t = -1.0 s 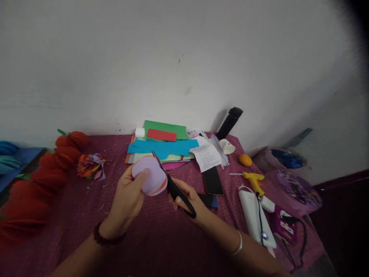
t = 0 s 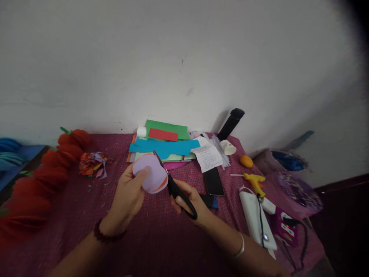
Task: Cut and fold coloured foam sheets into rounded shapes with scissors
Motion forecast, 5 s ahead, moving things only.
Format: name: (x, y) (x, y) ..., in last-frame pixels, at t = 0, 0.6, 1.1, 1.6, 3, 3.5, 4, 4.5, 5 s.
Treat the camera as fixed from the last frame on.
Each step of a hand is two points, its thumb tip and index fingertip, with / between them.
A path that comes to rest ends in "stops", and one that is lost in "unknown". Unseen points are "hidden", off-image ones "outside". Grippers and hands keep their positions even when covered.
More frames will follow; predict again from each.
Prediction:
stack of lavender and orange rounded foam pieces: (150, 174) (146, 175) (148, 180) (152, 189) (159, 202) (158, 205) (158, 209) stops
black-handled scissors: (174, 188) (178, 188) (186, 194) (190, 198) (192, 202) (197, 203) stops
left hand: (152, 166)/(151, 161) (151, 167)/(150, 160) (153, 173)/(154, 165) (160, 182)/(160, 176) (167, 195)/(169, 191) (166, 199)/(168, 195) (167, 202)/(168, 198) (167, 203)/(169, 198) (166, 205)/(170, 198)
right hand: (176, 200)/(167, 180) (181, 201)/(171, 182) (192, 206)/(180, 188) (204, 212)/(184, 198) (200, 219)/(185, 198) (206, 220)/(190, 198) (205, 223)/(187, 199) stops

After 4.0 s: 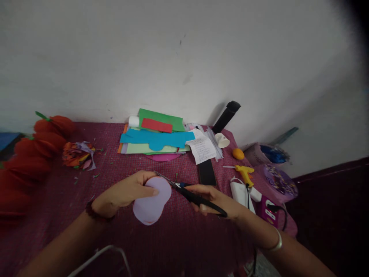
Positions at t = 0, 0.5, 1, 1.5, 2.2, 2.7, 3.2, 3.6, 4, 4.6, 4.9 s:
stack of lavender and orange rounded foam pieces: (152, 200) (152, 201) (152, 202) (153, 204) (146, 199) (157, 213) (159, 189) (161, 179) (161, 169) (157, 169) (146, 165)
black-handled scissors: (189, 195) (190, 196) (191, 195) (196, 196) (191, 195) (179, 220) (173, 214) stops
left hand: (162, 193)/(162, 189) (162, 194)/(164, 189) (161, 196)/(165, 190) (159, 200)/(164, 195) (151, 197)/(154, 196) (159, 209)/(158, 214) (156, 189)/(157, 192) (151, 164)/(152, 164) (163, 168)/(159, 164) (164, 171)/(160, 162) (151, 162)/(149, 154)
right hand: (199, 213)/(182, 190) (199, 214)/(182, 191) (198, 212)/(183, 190) (203, 212)/(188, 192) (198, 206)/(186, 190) (178, 214)/(174, 205) (167, 192)/(174, 194) (169, 182)/(175, 184) (168, 175)/(170, 174) (162, 176)/(163, 173) (178, 215)/(172, 207)

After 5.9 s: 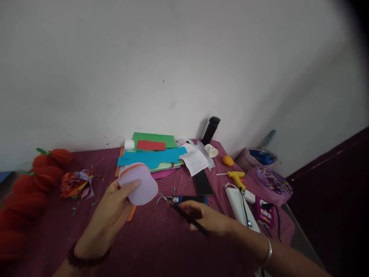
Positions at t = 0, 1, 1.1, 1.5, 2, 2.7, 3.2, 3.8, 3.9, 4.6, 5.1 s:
stack of lavender and orange rounded foam pieces: (138, 184) (148, 187) (148, 187) (148, 188) (151, 194) (144, 227) stops
black-handled scissors: (186, 216) (170, 195) (170, 195) (171, 194) (178, 196) (177, 215) (177, 221) (175, 217) (173, 217) (172, 217) (176, 217)
left hand: (144, 179)/(141, 165) (155, 181)/(151, 176) (155, 181)/(151, 175) (155, 182)/(151, 175) (159, 188)/(157, 182) (152, 221)/(153, 213) (153, 224)/(153, 213) (152, 220)/(151, 215) (152, 222)/(151, 214) (152, 223)/(152, 216) (153, 223)/(155, 214)
right hand: (187, 230)/(178, 208) (174, 213)/(162, 190) (174, 211)/(162, 190) (176, 209)/(164, 191) (186, 208)/(171, 194) (181, 236)/(171, 204) (184, 239)/(172, 213) (184, 231)/(169, 218) (182, 233)/(167, 221) (179, 233)/(166, 219) (180, 232)/(168, 217)

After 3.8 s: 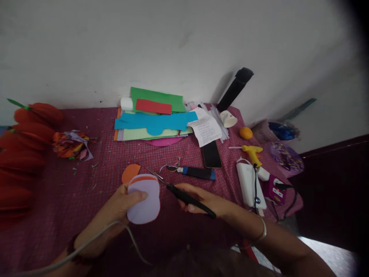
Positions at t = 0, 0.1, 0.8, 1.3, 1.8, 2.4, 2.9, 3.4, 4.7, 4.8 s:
stack of lavender and orange rounded foam pieces: (144, 199) (144, 200) (145, 200) (145, 198) (145, 201) (144, 203) (146, 205) (147, 213) (148, 209) (148, 206)
black-handled scissors: (178, 194) (176, 194) (174, 193) (179, 194) (183, 193) (184, 194) (185, 194) (178, 194) (183, 178) (183, 180)
left hand: (151, 194)/(151, 188) (151, 196)/(151, 186) (152, 196)/(153, 186) (153, 196)/(156, 186) (151, 203)/(158, 192) (149, 204)/(159, 193) (148, 209)/(163, 195) (145, 213)/(165, 203) (148, 212)/(162, 203) (152, 206)/(162, 194)
right hand: (188, 213)/(171, 192) (186, 215)/(169, 194) (182, 213)/(168, 192) (182, 210)/(170, 190) (191, 213)/(174, 189) (194, 212)/(177, 191) (195, 214)/(176, 188) (191, 211)/(172, 187) (191, 191)/(177, 174) (193, 190)/(180, 176)

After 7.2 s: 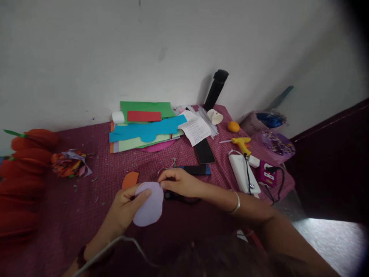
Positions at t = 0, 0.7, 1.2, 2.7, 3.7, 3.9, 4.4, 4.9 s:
stack of lavender and orange rounded foam pieces: (148, 204) (138, 198) (133, 192) (131, 192) (131, 193) (130, 193) (132, 193) (135, 196)
black-handled scissors: (173, 195) (174, 195) (175, 193) (159, 190) (158, 188) (159, 188) (164, 187) (170, 186)
left hand: (153, 191)/(155, 194) (138, 197)/(146, 192) (129, 186)/(133, 182) (129, 183)/(133, 180) (130, 182)/(134, 179) (131, 182)/(133, 180) (132, 182)/(136, 180) (137, 184)/(142, 190)
right hand: (160, 186)/(160, 189) (194, 206)/(181, 195) (191, 196)/(185, 193) (169, 213)/(149, 188) (165, 210)/(151, 188) (165, 209)/(153, 187) (169, 208)/(155, 187) (177, 205)/(162, 183)

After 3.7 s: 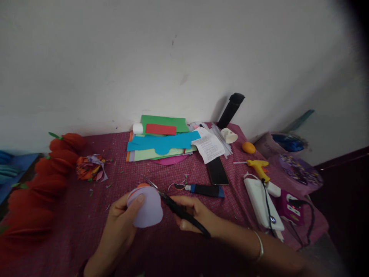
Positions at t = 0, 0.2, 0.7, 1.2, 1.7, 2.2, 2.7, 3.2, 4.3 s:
stack of lavender and orange rounded foam pieces: (146, 207) (145, 207) (146, 207) (148, 210) (151, 214) (152, 217) (158, 232) (158, 235) (156, 242)
black-handled scissors: (174, 206) (175, 206) (180, 206) (185, 205) (191, 207) (194, 210) (191, 216) (191, 216) (192, 211)
left hand: (147, 195)/(149, 192) (148, 195)/(148, 192) (148, 195)/(151, 193) (152, 198)/(155, 204) (156, 202)/(155, 213) (158, 206)/(159, 217) (167, 216)/(166, 224) (169, 219)/(165, 228) (166, 228)/(161, 236)
right hand: (179, 233)/(164, 203) (179, 231)/(166, 203) (183, 231)/(169, 203) (191, 229)/(175, 201) (199, 231)/(180, 204) (203, 234)/(184, 208) (204, 242)/(181, 213) (200, 240)/(181, 214) (205, 229)/(185, 209)

